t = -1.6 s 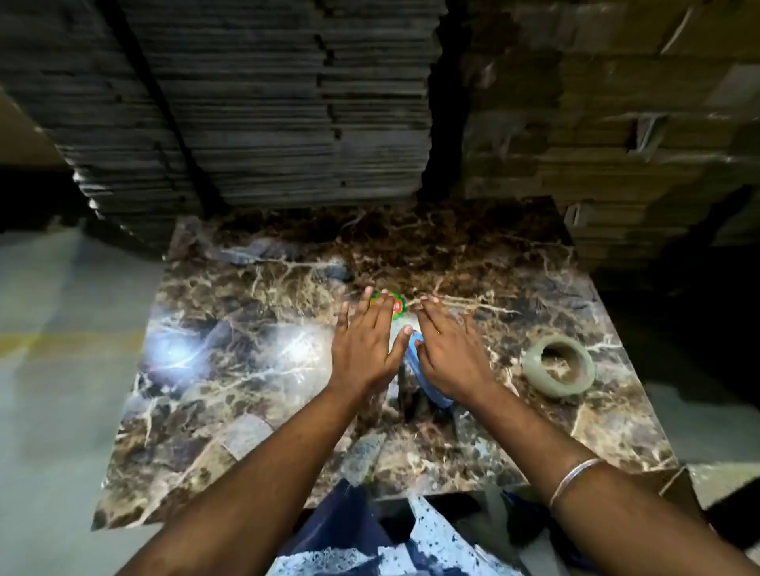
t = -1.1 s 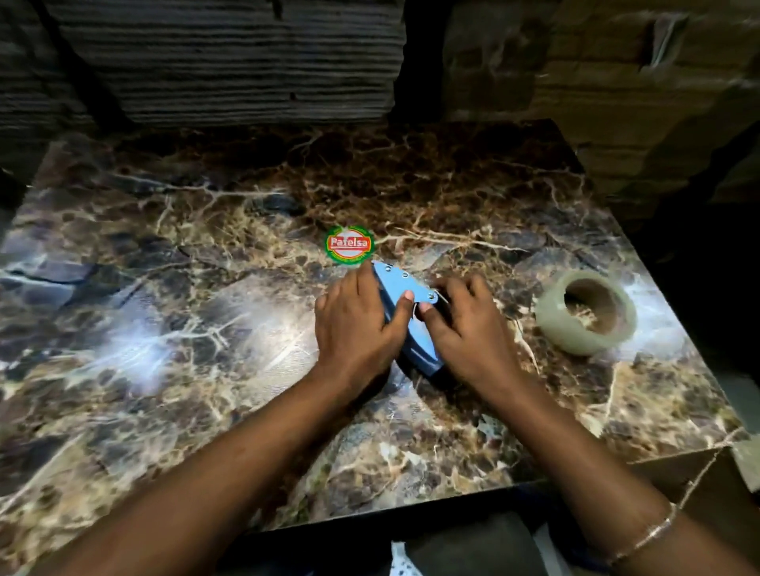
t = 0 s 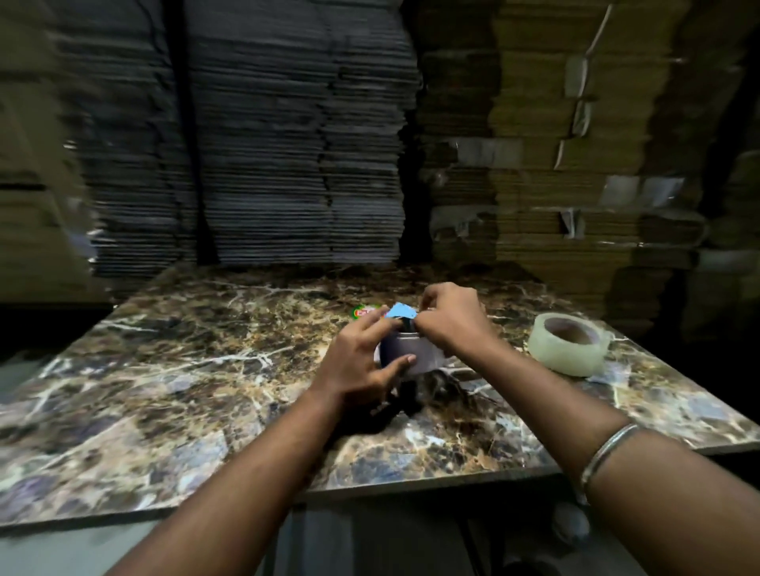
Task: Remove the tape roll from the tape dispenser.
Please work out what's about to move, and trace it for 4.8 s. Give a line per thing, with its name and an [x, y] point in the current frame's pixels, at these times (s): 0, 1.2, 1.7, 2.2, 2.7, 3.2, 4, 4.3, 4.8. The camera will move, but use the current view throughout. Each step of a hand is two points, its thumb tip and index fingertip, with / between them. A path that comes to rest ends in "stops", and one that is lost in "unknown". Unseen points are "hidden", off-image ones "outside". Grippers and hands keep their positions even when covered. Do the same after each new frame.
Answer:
blue tape dispenser: [400, 333] [357, 325] [356, 328] [350, 336] [347, 338] [356, 333] [370, 331] [368, 332] [365, 335]
empty white tape core: [418, 353] [355, 293] [352, 298] [350, 306] [348, 308] [358, 296] [379, 295] stops
left hand: [413, 358]/[402, 324] [333, 313]/[346, 304] [336, 325]/[336, 308] [339, 343]/[334, 301] [339, 352]/[337, 304] [337, 354]/[334, 311] [336, 353]/[333, 320] [341, 357]/[340, 315] [358, 318]/[343, 321]
right hand: [420, 321]/[421, 316] [368, 284]/[366, 305] [368, 293]/[367, 304] [360, 323]/[362, 290] [351, 325]/[366, 303] [366, 294]/[382, 291] [400, 293]/[409, 301] [395, 294]/[404, 306] [391, 300]/[392, 304]

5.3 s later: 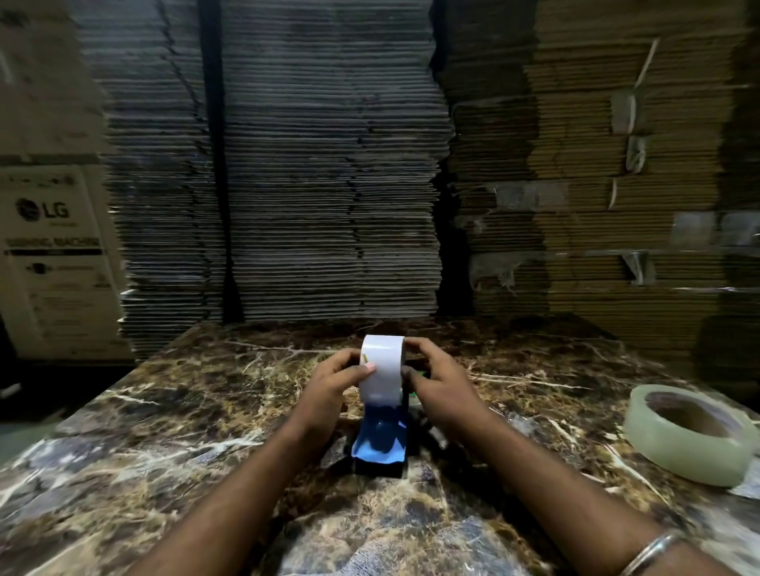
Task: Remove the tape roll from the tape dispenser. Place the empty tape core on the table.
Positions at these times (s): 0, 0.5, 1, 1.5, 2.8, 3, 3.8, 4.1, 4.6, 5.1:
blue tape dispenser: [382, 418] [383, 419] [384, 417] [385, 415] [386, 414] [385, 412] [383, 411] [383, 408] [388, 411] [392, 402]
empty white tape core: [381, 369] [382, 370] [416, 371] [440, 363] [457, 357] stops
left hand: [376, 364]/[385, 366] [362, 353]/[385, 360] [364, 355]/[390, 369] [368, 350]/[386, 361] [363, 356]/[374, 360] [369, 355]/[385, 370] [419, 432]/[343, 344] [402, 437]/[363, 350] [377, 448]/[371, 365] [370, 433]/[356, 366]
right hand: [399, 367]/[393, 342] [379, 375]/[385, 342] [423, 380]/[418, 354] [426, 362]/[451, 332] [398, 346]/[403, 305] [375, 409]/[374, 335] [376, 387]/[383, 338] [386, 395]/[390, 335] [422, 425]/[402, 373] [414, 423]/[413, 371]

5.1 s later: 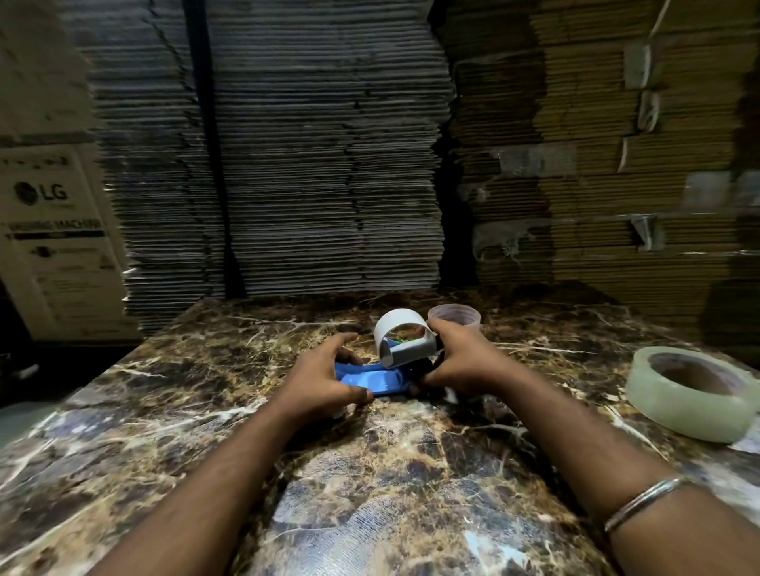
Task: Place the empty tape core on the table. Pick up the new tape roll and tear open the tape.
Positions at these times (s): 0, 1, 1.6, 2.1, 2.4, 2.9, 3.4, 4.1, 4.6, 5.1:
full clear tape roll: [692, 393] [692, 393] [692, 393] [692, 393] [678, 390] [655, 385] [567, 355] [525, 359] stops
left hand: [372, 399]/[357, 335] [361, 338]/[342, 300] [525, 317]/[514, 292] [515, 347]/[506, 320] [516, 344]/[513, 324] [511, 347]/[515, 351] [543, 357]/[556, 376] [526, 344]/[541, 342] [521, 350]/[537, 343] [536, 348]/[545, 345]
right hand: [415, 389]/[413, 339] [446, 295]/[457, 271] [552, 258]/[540, 261] [541, 283]/[538, 288] [606, 352]/[627, 351] [643, 376]/[659, 367] [569, 342]/[583, 339] [576, 307]/[569, 330] [531, 300]/[533, 320] [527, 312]/[534, 316]

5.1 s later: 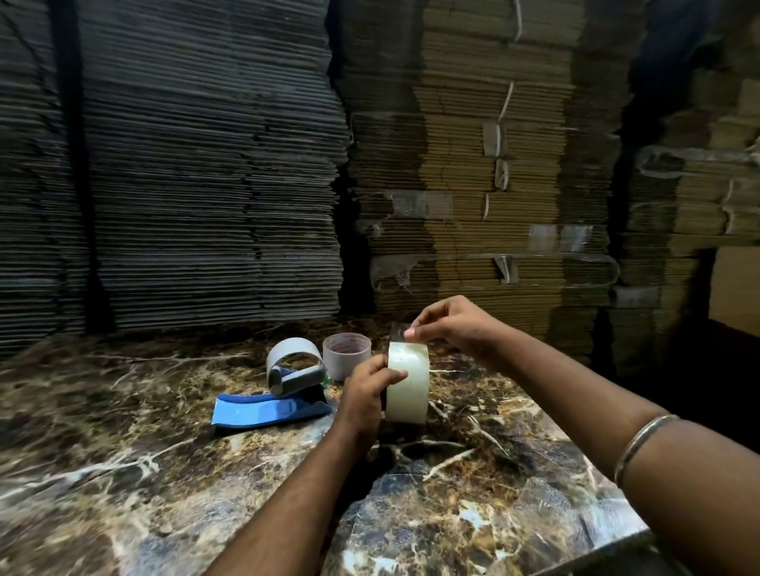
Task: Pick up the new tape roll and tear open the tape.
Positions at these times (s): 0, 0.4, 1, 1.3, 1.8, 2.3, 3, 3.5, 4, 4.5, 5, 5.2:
full clear tape roll: [407, 382] [410, 381] [405, 382] [410, 383] [411, 395] [412, 396] [413, 398] [412, 399] [413, 393] [380, 372] stops
left hand: [410, 371]/[418, 367] [412, 369]/[415, 367] [411, 356]/[409, 368] [418, 357]/[414, 371] [416, 378]/[408, 334] [421, 372]/[422, 339] [422, 379]/[421, 336] [421, 379]/[415, 328] [412, 367]/[389, 326] [370, 346]/[369, 340] [326, 321]/[333, 327] [324, 328]/[322, 332]
right hand: [404, 339]/[411, 342] [410, 333]/[415, 335] [409, 324]/[411, 323] [416, 319]/[418, 320] [409, 316]/[414, 318] [412, 322]/[414, 322] [406, 303]/[413, 299] [426, 386]/[408, 356] [409, 414]/[411, 354] [371, 384]/[378, 345] stops

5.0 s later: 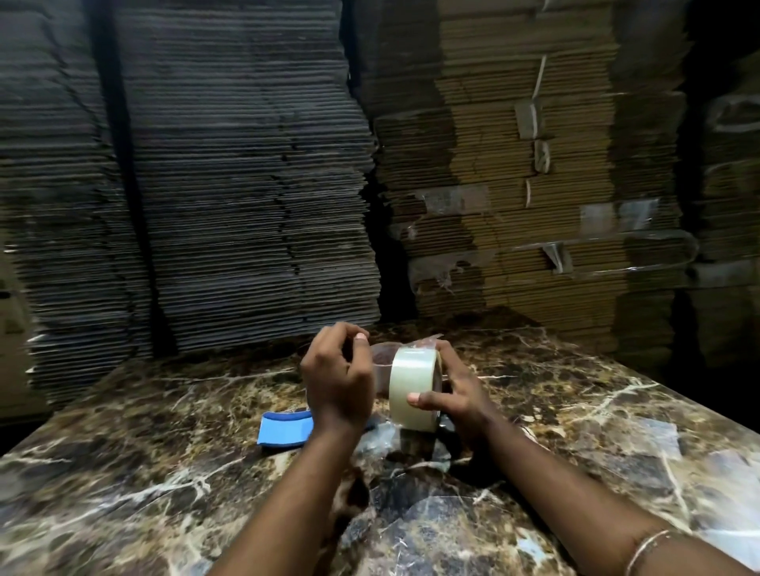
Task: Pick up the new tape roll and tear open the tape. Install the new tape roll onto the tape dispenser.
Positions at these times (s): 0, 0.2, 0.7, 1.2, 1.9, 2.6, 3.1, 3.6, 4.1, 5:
blue tape dispenser: [297, 423] [297, 423] [348, 416] [324, 433] [277, 445] [247, 455] [233, 483] [239, 444] [211, 444] [242, 469]
full clear tape roll: [416, 387] [416, 388] [403, 397] [400, 402] [391, 408] [349, 401] [309, 411] [311, 399] [316, 394] [321, 398]
left hand: [357, 335]/[365, 341] [357, 342]/[356, 346] [360, 352]/[357, 367] [346, 363]/[345, 374] [300, 362]/[334, 367] [294, 374]/[331, 373] [294, 378]/[331, 376] [293, 378]/[308, 363] [296, 371]/[312, 388] [289, 364]/[313, 371]
right hand: [414, 401]/[414, 356] [410, 401]/[412, 354] [399, 412]/[400, 357] [393, 424]/[398, 358] [385, 435]/[391, 363] [325, 425]/[361, 357] [274, 437]/[332, 359] [268, 413]/[341, 350] [266, 408]/[351, 348] [367, 330]/[351, 366]

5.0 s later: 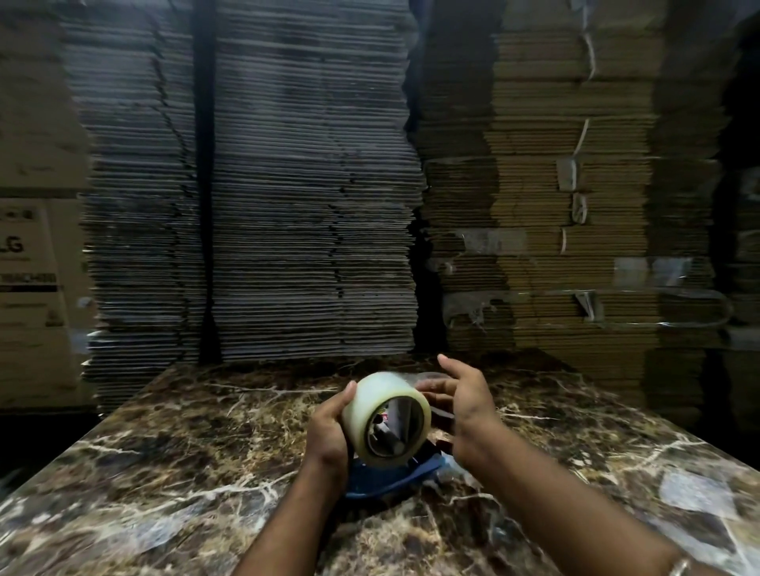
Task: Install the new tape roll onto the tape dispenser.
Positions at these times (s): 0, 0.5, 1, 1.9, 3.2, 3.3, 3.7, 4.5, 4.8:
blue tape dispenser: [389, 469] [369, 474] [372, 475] [378, 478] [378, 475] [375, 475] [375, 464] [380, 461] [384, 461]
full clear tape roll: [387, 419] [369, 424] [370, 425] [368, 428] [364, 425] [361, 425] [351, 419] stops
left hand: [359, 384]/[379, 393] [341, 384]/[365, 401] [341, 388]/[359, 393] [336, 398]/[354, 403] [358, 395]/[373, 393] [352, 391]/[371, 394] [333, 396]/[342, 392] [344, 385]/[369, 386] [345, 385]/[370, 394]
right hand: [434, 359]/[418, 392] [387, 388]/[398, 402] [400, 399]/[404, 415] [407, 423]/[407, 427] [414, 432]/[413, 430] [415, 428]/[414, 428] [423, 419]/[425, 419] [423, 414]/[423, 413] [424, 416]/[422, 411]

